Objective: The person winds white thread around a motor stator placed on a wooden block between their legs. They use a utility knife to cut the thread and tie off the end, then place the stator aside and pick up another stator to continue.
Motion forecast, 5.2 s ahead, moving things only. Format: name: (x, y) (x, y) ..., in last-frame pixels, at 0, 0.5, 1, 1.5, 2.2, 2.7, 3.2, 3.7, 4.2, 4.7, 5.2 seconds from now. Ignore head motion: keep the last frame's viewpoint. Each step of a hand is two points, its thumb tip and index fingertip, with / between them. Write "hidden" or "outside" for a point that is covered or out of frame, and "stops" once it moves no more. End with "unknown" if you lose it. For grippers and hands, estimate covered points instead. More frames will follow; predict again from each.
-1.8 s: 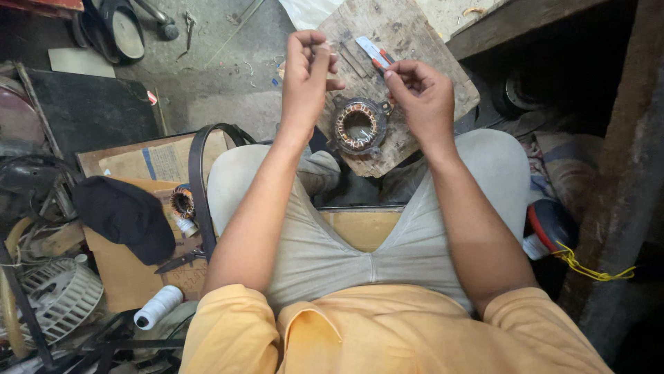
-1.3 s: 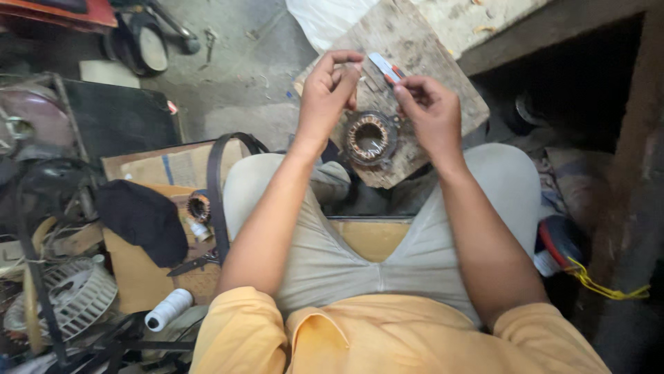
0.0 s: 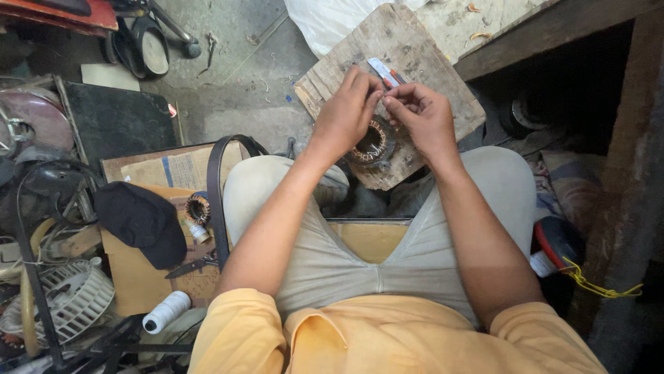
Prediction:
left hand: (380, 95)/(376, 86) (377, 94)/(373, 88) (383, 95)/(368, 78) (381, 94)/(361, 86) (355, 88)/(349, 85) (382, 95)/(382, 86) (382, 91)/(378, 84) (378, 95)/(375, 89) (381, 97)/(380, 90) (382, 98)/(378, 89) (347, 77)/(347, 78)
right hand: (387, 101)/(388, 97) (389, 103)/(391, 100) (393, 98)/(389, 98) (396, 99)/(390, 100) (397, 98)/(390, 101) (400, 97)/(392, 99) (388, 97)/(389, 93) (387, 101)/(389, 93) (389, 102)/(394, 97) (389, 100)/(397, 93) (432, 72)/(440, 65)

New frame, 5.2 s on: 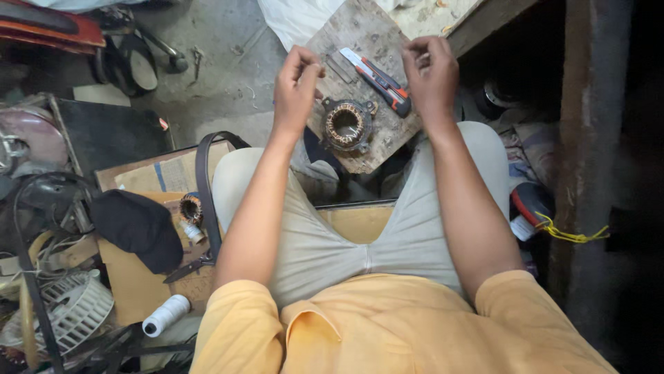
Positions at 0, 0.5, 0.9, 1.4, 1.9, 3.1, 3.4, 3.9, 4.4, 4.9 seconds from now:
small copper-wound stator in grey housing: (347, 125) (347, 125) (347, 125) (347, 125) (347, 125) (347, 125) (347, 125) (347, 125) (364, 148) (226, 164)
orange and black utility knife: (380, 81) (391, 73) (408, 79) (399, 74) (396, 90) (398, 97) (390, 101) (399, 101) stops
left hand: (316, 66)/(316, 67) (298, 113)/(303, 114) (313, 138)/(317, 139) (318, 143)/(323, 141) (318, 135)/(320, 135) (332, 87)/(329, 91) (318, 79)/(323, 78) (352, 72)/(341, 77) (351, 134)/(342, 133) (191, 167)/(204, 170)
right hand: (397, 56)/(404, 49) (397, 91)/(403, 59) (412, 91)/(415, 67) (409, 92)/(412, 74) (403, 98)/(409, 97) (438, 82)/(413, 119) (432, 86)/(409, 122) (439, 87)/(416, 122) (439, 87)/(418, 104) (438, 86)/(420, 103)

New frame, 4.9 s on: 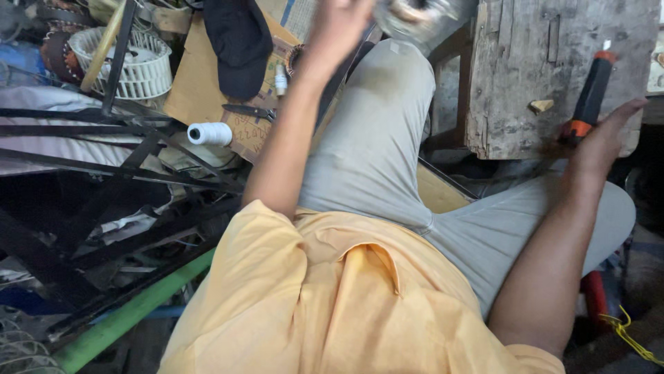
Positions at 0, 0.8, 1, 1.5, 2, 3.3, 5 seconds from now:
small copper-wound stator in grey housing: (417, 15) (192, 37) (189, 70) (203, 75) (228, 82) stops
orange and black utility knife: (591, 93) (577, 86) (571, 88) (578, 91) (559, 85) hidden (318, 113)
left hand: outside/(370, 7) (184, 49)/(207, 41) (184, 79)/(204, 69) (184, 69)/(200, 69) outside (304, 87)/(303, 74) (542, 81)/(548, 86)
right hand: (640, 112)/(589, 116) (623, 103)/(569, 118) (617, 101)/(568, 115) (623, 101)/(568, 127) (573, 104)/(555, 125) (536, 103)/(534, 108) outside

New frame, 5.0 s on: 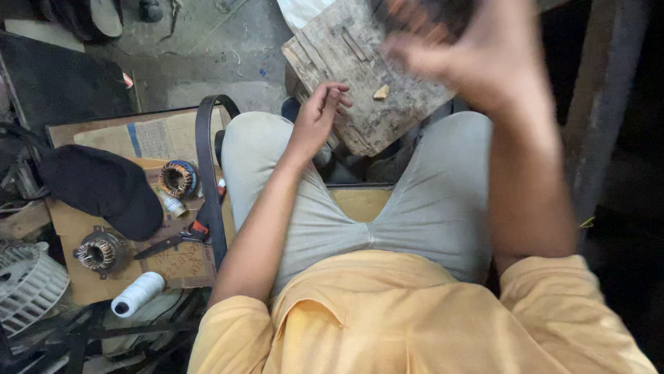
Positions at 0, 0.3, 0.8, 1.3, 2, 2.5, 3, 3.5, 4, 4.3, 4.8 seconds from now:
large stator with white and copper coils: (425, 19) (360, 92) (403, 72) (388, 79) (387, 70) (387, 52) (416, 56) (397, 77) (368, 99) (364, 110) (364, 110)
left hand: (337, 93)/(346, 91) (337, 99)/(344, 88) (344, 111)/(340, 96) (352, 81)/(352, 64) (342, 48)/(335, 46) (351, 47)/(342, 44) (351, 65)/(342, 53) (349, 60)/(340, 55) (337, 46)/(330, 43) (347, 52)/(341, 48) (336, 46)/(335, 47)
right hand: (406, 62)/outside (358, 112)/(370, 58) (387, 99)/(421, 38) (382, 112)/(403, 43) (374, 99)/(397, 39) (392, 60)/(399, 34) (455, 42)/(448, 31) (437, 57)/(419, 67) (396, 78)/(404, 95) (395, 79)/(402, 87) (388, 62)/(386, 52)

